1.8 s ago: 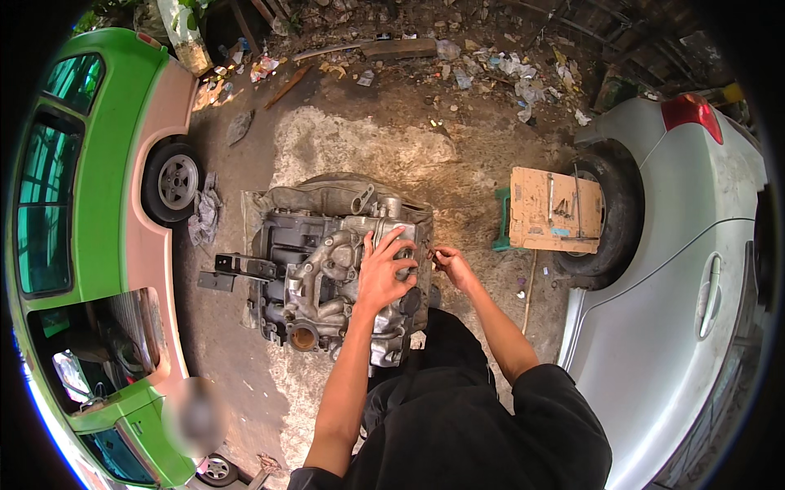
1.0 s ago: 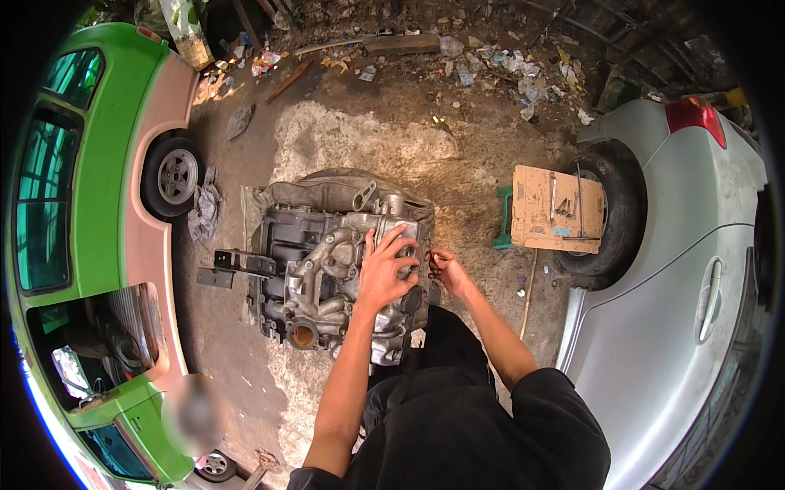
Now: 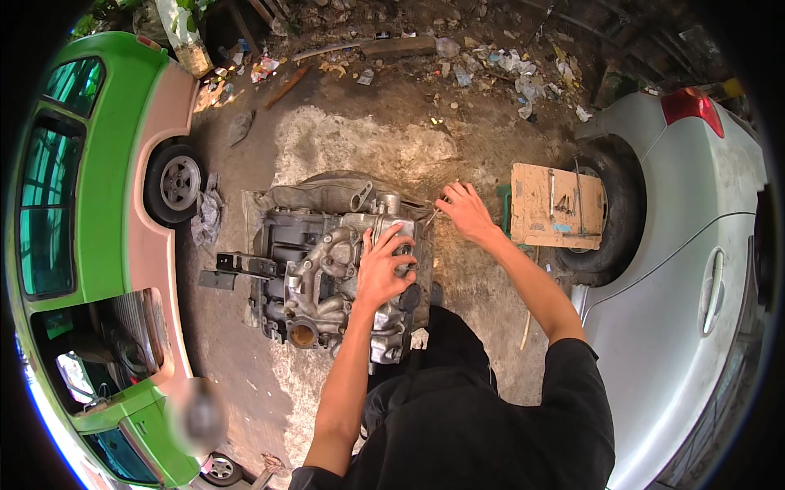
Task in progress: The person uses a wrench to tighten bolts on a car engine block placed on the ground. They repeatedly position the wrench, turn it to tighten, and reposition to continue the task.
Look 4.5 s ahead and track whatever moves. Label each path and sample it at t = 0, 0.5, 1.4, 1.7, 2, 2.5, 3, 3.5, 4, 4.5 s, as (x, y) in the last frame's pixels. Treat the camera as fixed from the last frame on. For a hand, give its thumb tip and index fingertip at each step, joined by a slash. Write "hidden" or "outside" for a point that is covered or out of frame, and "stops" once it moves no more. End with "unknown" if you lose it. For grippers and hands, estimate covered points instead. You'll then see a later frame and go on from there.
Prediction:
small metal wrench: (435, 213) (434, 258) (426, 258) (424, 258) (423, 260) (426, 259) (428, 257) (434, 231) (458, 220) (435, 256)
right hand: (450, 212)/(440, 204) (436, 256)/(425, 257) (426, 260)/(424, 249) (426, 263)/(425, 251) (425, 263)/(424, 252) (425, 261)/(426, 250) (426, 260)/(427, 248) (440, 234)/(431, 228) (456, 217)/(451, 211) (436, 260)/(433, 251)

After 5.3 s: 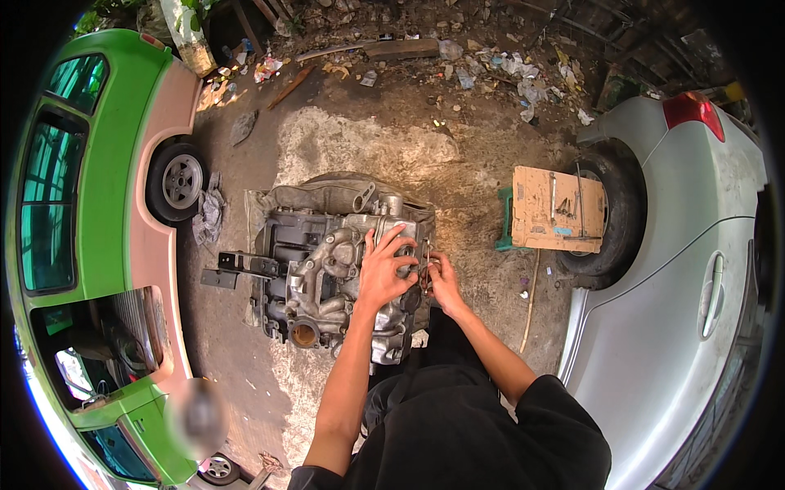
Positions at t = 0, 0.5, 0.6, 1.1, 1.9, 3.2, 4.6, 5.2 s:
small metal wrench: (428, 261) (427, 259) (427, 259) (425, 261) (433, 244) (428, 255) (433, 181) (434, 259)
right hand: (428, 263)/(425, 256) (426, 262)/(424, 256) (426, 262)/(424, 256) (426, 263)/(425, 258) (437, 244)/(429, 240) (428, 261)/(430, 246) (444, 186)/(434, 178) (433, 264)/(435, 250)

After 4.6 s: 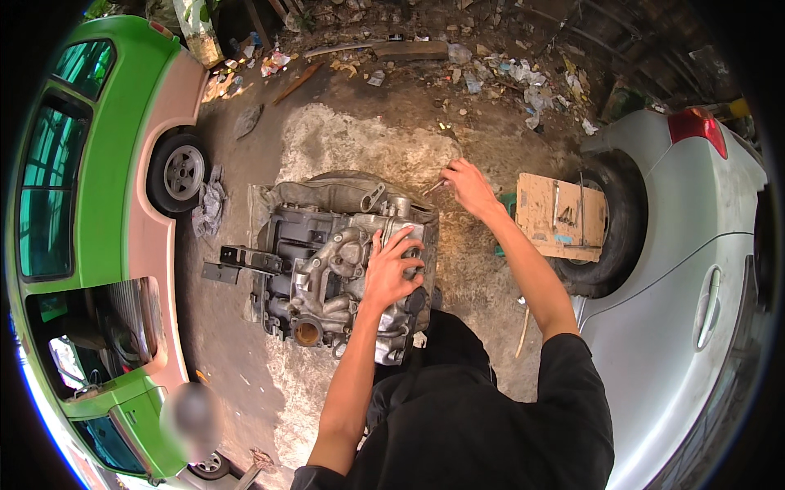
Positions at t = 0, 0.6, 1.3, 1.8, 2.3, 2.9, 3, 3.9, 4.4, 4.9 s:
small metal wrench: (439, 184) (438, 262) stops
right hand: (450, 190)/(441, 181) (436, 267)/(439, 253) (431, 261)/(435, 251) (430, 257)/(434, 247) (435, 255)/(437, 243) (442, 266)/(438, 251) (440, 268)/(434, 252) (441, 263)/(434, 259) (436, 256)/(431, 252) (438, 252)/(433, 248)

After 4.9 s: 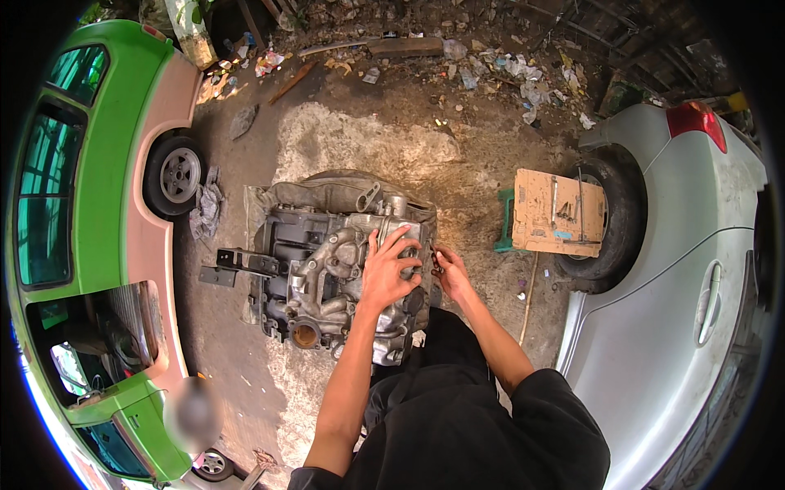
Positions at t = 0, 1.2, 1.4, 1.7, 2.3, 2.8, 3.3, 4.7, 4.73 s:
small metal wrench: (434, 257) (442, 248) (434, 269) (432, 265) (434, 259) (435, 219) (439, 233) stops
right hand: (436, 250)/(431, 246) (440, 243)/(438, 245) (434, 257)/(429, 266) (432, 254)/(426, 264) (433, 249)/(426, 261) (448, 225)/(442, 219) (433, 231)/(433, 231) (424, 241)/(430, 234) (424, 242)/(430, 234)

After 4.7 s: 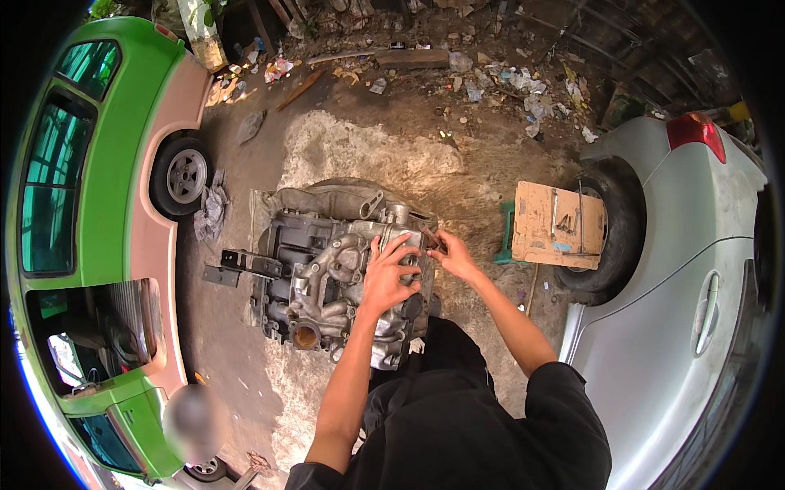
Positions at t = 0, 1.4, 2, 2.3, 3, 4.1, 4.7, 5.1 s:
small metal wrench: (434, 243) (432, 273) (437, 240) (440, 221) (432, 275) (439, 234) (447, 250) (431, 275)
right hand: (425, 251)/(431, 244) (434, 266)/(426, 269) (442, 242)/(440, 238) (453, 222)/(449, 216) (433, 271)/(429, 275) (451, 233)/(441, 229) (448, 249)/(443, 251) (434, 272)/(427, 271)

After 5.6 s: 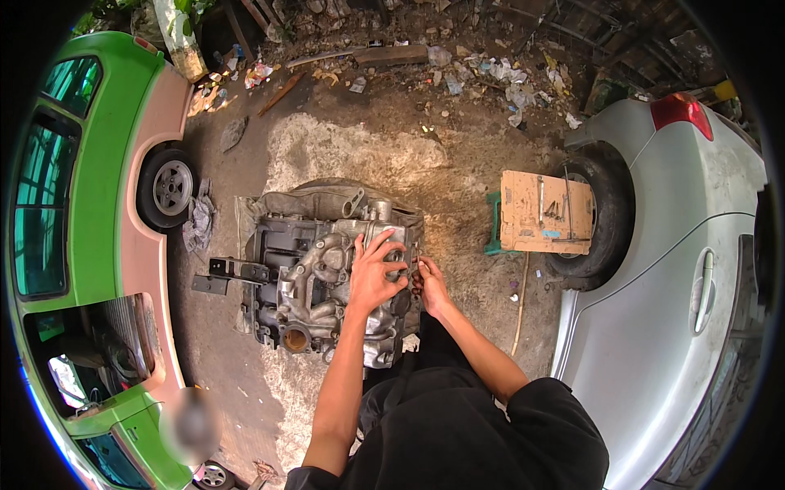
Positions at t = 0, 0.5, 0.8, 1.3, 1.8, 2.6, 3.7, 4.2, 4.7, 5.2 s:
small metal wrench: (417, 267) (425, 241) (422, 221) (424, 266) (420, 268) (426, 235) (422, 260) (418, 261) (427, 217) (428, 233)
right hand: (419, 261)/(412, 261) (439, 242)/(431, 237) (439, 217)/(430, 214) (426, 263)/(417, 265) (420, 264)/(412, 263) (441, 237)/(427, 228) (422, 262)/(426, 248) (417, 265)/(419, 253) (446, 213)/(439, 208) (415, 234)/(417, 238)

